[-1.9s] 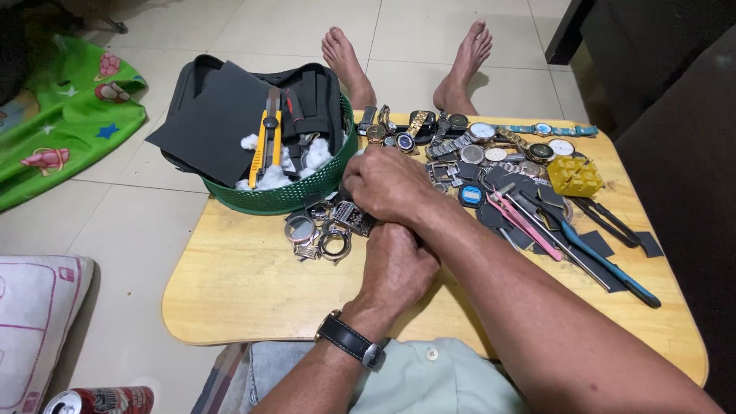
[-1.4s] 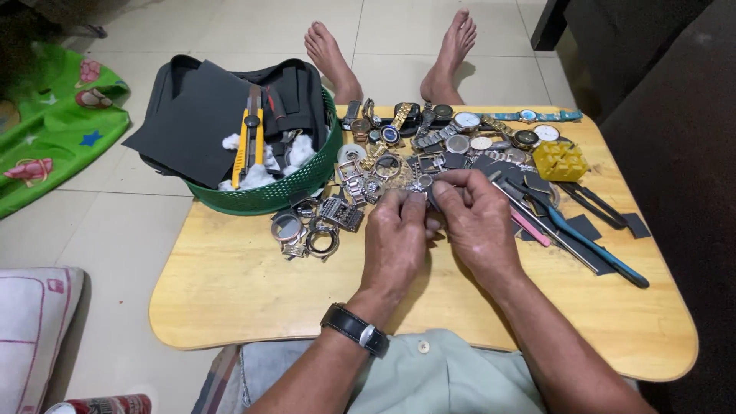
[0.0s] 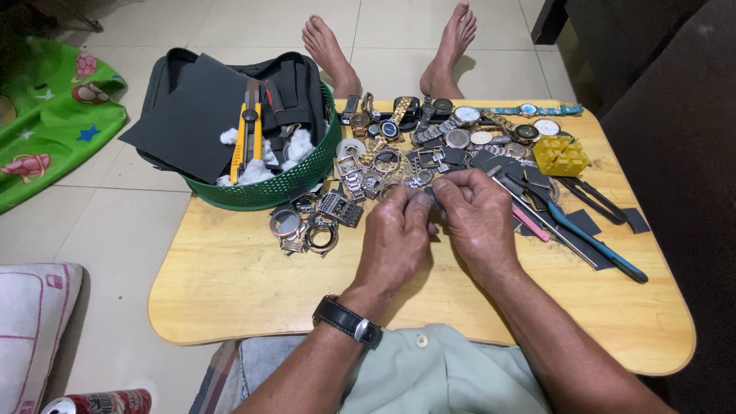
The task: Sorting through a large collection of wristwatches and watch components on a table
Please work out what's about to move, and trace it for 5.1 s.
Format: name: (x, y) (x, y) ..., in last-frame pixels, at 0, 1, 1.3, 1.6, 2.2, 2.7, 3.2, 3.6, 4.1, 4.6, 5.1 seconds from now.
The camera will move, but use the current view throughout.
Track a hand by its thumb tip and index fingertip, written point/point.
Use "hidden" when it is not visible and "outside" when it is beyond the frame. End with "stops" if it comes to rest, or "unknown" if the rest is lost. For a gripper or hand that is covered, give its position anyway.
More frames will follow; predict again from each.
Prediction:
small silver watch case: (430, 205) (428, 200) (423, 197) (420, 199) (426, 202) (416, 185) hidden hidden hidden hidden hidden
small dark sandpaper piece: (432, 192) (429, 182) (428, 191) (424, 194) (430, 195) (466, 199) (511, 171) (517, 179) (532, 170) hidden hidden
left hand: (422, 197)/(434, 204) (419, 182)/(432, 201) (415, 189)/(426, 203) (409, 188)/(425, 199) (415, 189)/(429, 200) (419, 182)/(425, 198) (432, 194)/(430, 211) stops
right hand: (435, 181)/(434, 179) (436, 176)/(434, 172) (438, 176)/(435, 175) (434, 179)/(430, 179) (436, 181)/(431, 180) (479, 178)/(482, 177) (515, 166)/(543, 184) (520, 180)/(543, 178) (540, 166)/(554, 160) (484, 160)/(506, 146) (505, 153)/(509, 152)

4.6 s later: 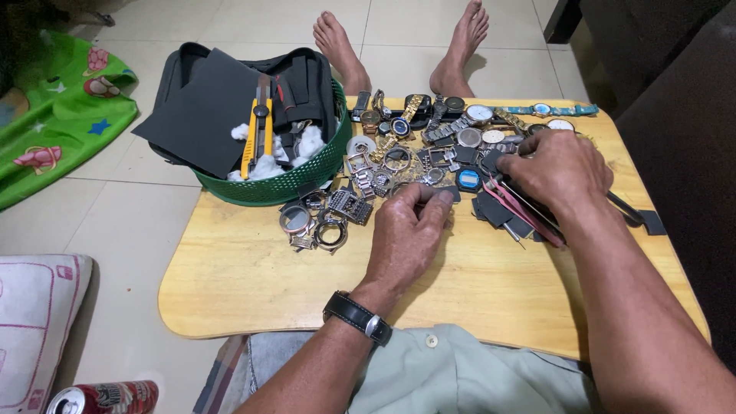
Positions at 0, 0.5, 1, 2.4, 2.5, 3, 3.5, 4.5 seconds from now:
small silver watch case: hidden hidden hidden hidden hidden (446, 197) (446, 216) (443, 205)
small dark sandpaper piece: hidden hidden (532, 161) (523, 177) (524, 176) (533, 177) (450, 207) (448, 196)
left hand: (450, 194)/(449, 211) (449, 195)/(446, 212) (450, 195)/(448, 210) (451, 197)/(452, 208) (451, 198)/(451, 210) (442, 195)/(453, 207) (428, 193)/(445, 206) (427, 191)/(445, 202)
right hand: (497, 160)/(520, 146) (519, 154)/(524, 153) (555, 137)/(558, 123) (529, 179)/(532, 164) (539, 180)/(535, 162) (543, 164)/(536, 144) (452, 189)/(450, 185) (460, 185)/(446, 175)

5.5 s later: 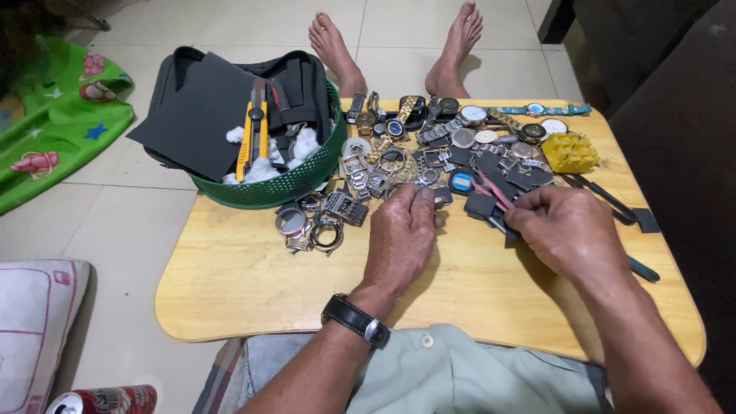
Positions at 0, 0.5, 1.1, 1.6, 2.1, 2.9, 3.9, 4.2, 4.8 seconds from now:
small silver watch case: (440, 199) (440, 196) (441, 201) (443, 205) (441, 201) hidden (429, 200) (434, 203) (424, 203)
pink tweezers: (496, 193) (562, 173) (574, 188) stops
small dark sandpaper piece: hidden hidden (474, 204) (444, 192) (452, 195) (459, 184) (439, 197) (482, 204) (425, 193)
left hand: (430, 191)/(431, 216) (439, 196)/(438, 213) (448, 189)/(448, 191) (430, 198)/(446, 204) (429, 197)/(446, 202) (421, 187)/(432, 194) (415, 190)/(430, 199) (423, 189)/(436, 201) (413, 186)/(428, 198)
right hand: (516, 216)/(512, 215) (570, 189)/(576, 187) (479, 196)/(484, 180) (454, 178)/(453, 172) (464, 177)/(461, 170) (460, 169)/(467, 160) (447, 198)/(447, 194) (489, 186)/(489, 182) (430, 176)/(419, 190)

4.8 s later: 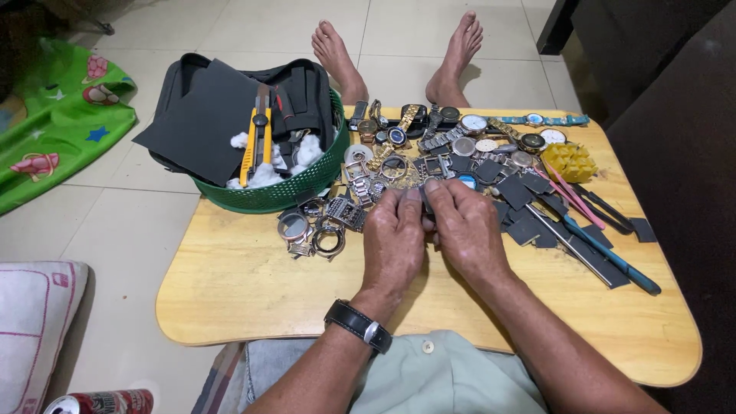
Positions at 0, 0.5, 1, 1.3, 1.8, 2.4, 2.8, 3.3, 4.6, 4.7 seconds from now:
right hand: (431, 183)/(421, 197) (435, 179)/(430, 182) (431, 181)/(425, 181) (432, 180)/(425, 176) (436, 184)/(429, 183) (435, 182)/(429, 182) (434, 185)/(425, 183) (434, 189)/(425, 185) (433, 189)/(424, 184) (443, 185)/(434, 178)

